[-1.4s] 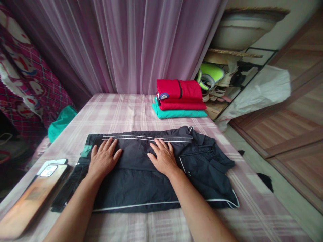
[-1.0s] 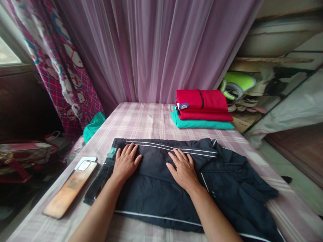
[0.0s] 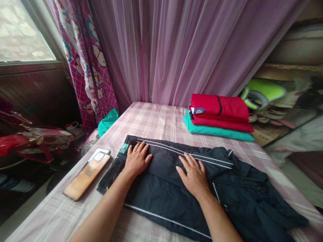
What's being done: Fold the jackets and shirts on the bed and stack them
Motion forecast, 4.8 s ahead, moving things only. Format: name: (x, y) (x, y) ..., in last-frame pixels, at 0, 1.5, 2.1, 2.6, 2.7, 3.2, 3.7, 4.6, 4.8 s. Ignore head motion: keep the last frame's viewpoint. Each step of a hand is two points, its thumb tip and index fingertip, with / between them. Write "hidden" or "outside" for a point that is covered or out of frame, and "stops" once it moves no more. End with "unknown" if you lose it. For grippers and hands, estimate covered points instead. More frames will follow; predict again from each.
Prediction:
dark navy jacket with white piping: (182, 188) (181, 190) (182, 191) (181, 192) (181, 192) (186, 189) (180, 186) (214, 200) (215, 197)
left hand: (151, 154)/(149, 145) (151, 154)/(149, 145) (152, 152)/(148, 142) (152, 153)/(147, 143) (152, 153)/(147, 143) (120, 166)/(121, 157) (113, 177)/(108, 170) (184, 196)/(187, 181) (208, 203)/(206, 190)
right hand: (179, 166)/(178, 157) (179, 166)/(178, 157) (179, 166)/(178, 157) (179, 166)/(178, 157) (179, 166)/(178, 158) (153, 146)/(152, 145) (134, 145)/(131, 136) (198, 140)/(186, 137) (202, 145)/(192, 141)

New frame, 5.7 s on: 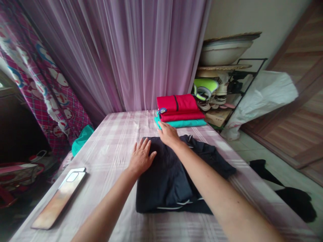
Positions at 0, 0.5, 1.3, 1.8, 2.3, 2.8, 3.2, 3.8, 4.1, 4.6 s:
dark navy jacket with white piping: (177, 175) (174, 177) (146, 177) (148, 175) (149, 171) (147, 172) (147, 174) (148, 173) (147, 172) (167, 171)
left hand: (155, 153)/(153, 143) (145, 146)/(144, 142) (114, 151)/(107, 145) (143, 181)/(140, 167) (143, 181)/(139, 166) (137, 176)/(137, 165) (105, 160)/(113, 154) (109, 154)/(117, 148) (109, 140)/(112, 136) (164, 133)/(159, 130)
right hand: (159, 131)/(157, 124) (156, 145)/(157, 139) (140, 160)/(139, 150) (144, 159)/(142, 151) (158, 168)/(156, 159) (157, 177)/(153, 167) (110, 222)/(116, 203) (111, 209)/(112, 200) (117, 195)/(114, 186) (194, 168)/(192, 161)

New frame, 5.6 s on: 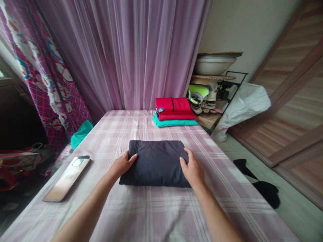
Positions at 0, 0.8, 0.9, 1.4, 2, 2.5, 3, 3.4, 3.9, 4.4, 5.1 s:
dark navy jacket with white piping: (156, 163) (155, 167) (155, 168) (155, 166) (155, 165) (180, 129) (183, 133) stops
phone in gold case: (68, 179) (68, 179) (68, 179) (68, 179) (68, 179) (68, 179) (68, 179) (68, 179) (70, 176) (69, 172) (102, 166)
left hand: (136, 155)/(131, 156) (150, 154)/(149, 147) (149, 155)/(148, 147) (139, 155)/(139, 149) (135, 157)/(135, 158) (159, 129)/(155, 127) (147, 152)/(149, 150) (126, 163)/(130, 161) (79, 176)/(69, 175) (83, 170)/(76, 166) (93, 161)/(113, 154)
right hand: (181, 158)/(182, 150) (157, 156)/(158, 149) (161, 158)/(163, 149) (173, 159)/(174, 152) (182, 160)/(182, 153) (201, 123)/(205, 118) (174, 147)/(174, 138) (180, 155)/(181, 148) (181, 157)/(181, 151) (182, 157)/(180, 153) (182, 157)/(179, 154)

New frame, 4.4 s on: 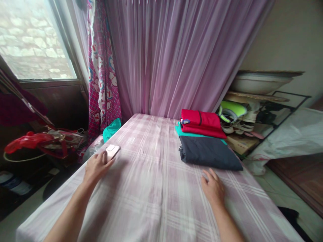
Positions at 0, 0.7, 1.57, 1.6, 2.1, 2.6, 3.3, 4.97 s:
dark navy jacket with white piping: (208, 153) (208, 153) (208, 153) (208, 153) (208, 153) (208, 153) (179, 170) hidden
phone in gold case: (105, 157) (131, 160) (107, 155) (107, 156) (104, 158) (101, 162) stops
left hand: (114, 158)/(109, 153) (125, 153)/(139, 152) (115, 158)/(110, 153) (114, 158)/(110, 153) (113, 159)/(107, 156) (126, 159)/(124, 152) (137, 159)/(140, 157) (131, 155)/(133, 153)
right hand: (204, 176)/(203, 171) (204, 176)/(202, 172) (204, 176)/(201, 173) (204, 176)/(201, 173) (205, 177)/(201, 174) (200, 171)/(200, 164) (179, 144)/(180, 149) unknown

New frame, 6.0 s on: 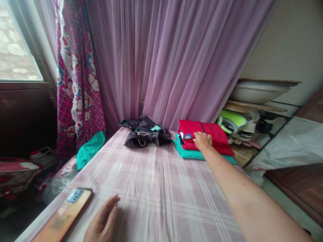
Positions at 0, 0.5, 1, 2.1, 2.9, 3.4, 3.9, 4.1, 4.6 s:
red jacket with badge and black zipper: (203, 132) (193, 138) hidden (170, 191) (151, 113) (144, 140) stops
red jacket with striped hem: (217, 146) (217, 146) (217, 146) (217, 146) (217, 146) (217, 146) (203, 138) (203, 139) (202, 211)
right hand: (194, 138)/(193, 135) (193, 131)/(192, 132) unknown

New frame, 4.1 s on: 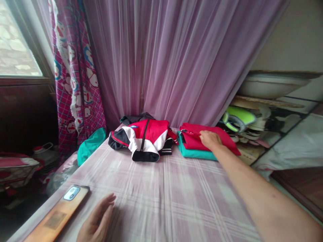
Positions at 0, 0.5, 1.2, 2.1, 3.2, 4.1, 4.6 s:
red jacket with striped hem: (207, 138) (203, 215) outside outside (152, 131) stops
red jacket with white and navy panels: (230, 151) (230, 151) (230, 151) (230, 151) (213, 143) (211, 205) outside
right hand: (201, 136)/(200, 136) (191, 185)/(186, 172) (217, 220)/(205, 209) (196, 204)/(191, 199) (190, 147)/(189, 141) (194, 172)/(191, 161) (219, 217)/(223, 227)

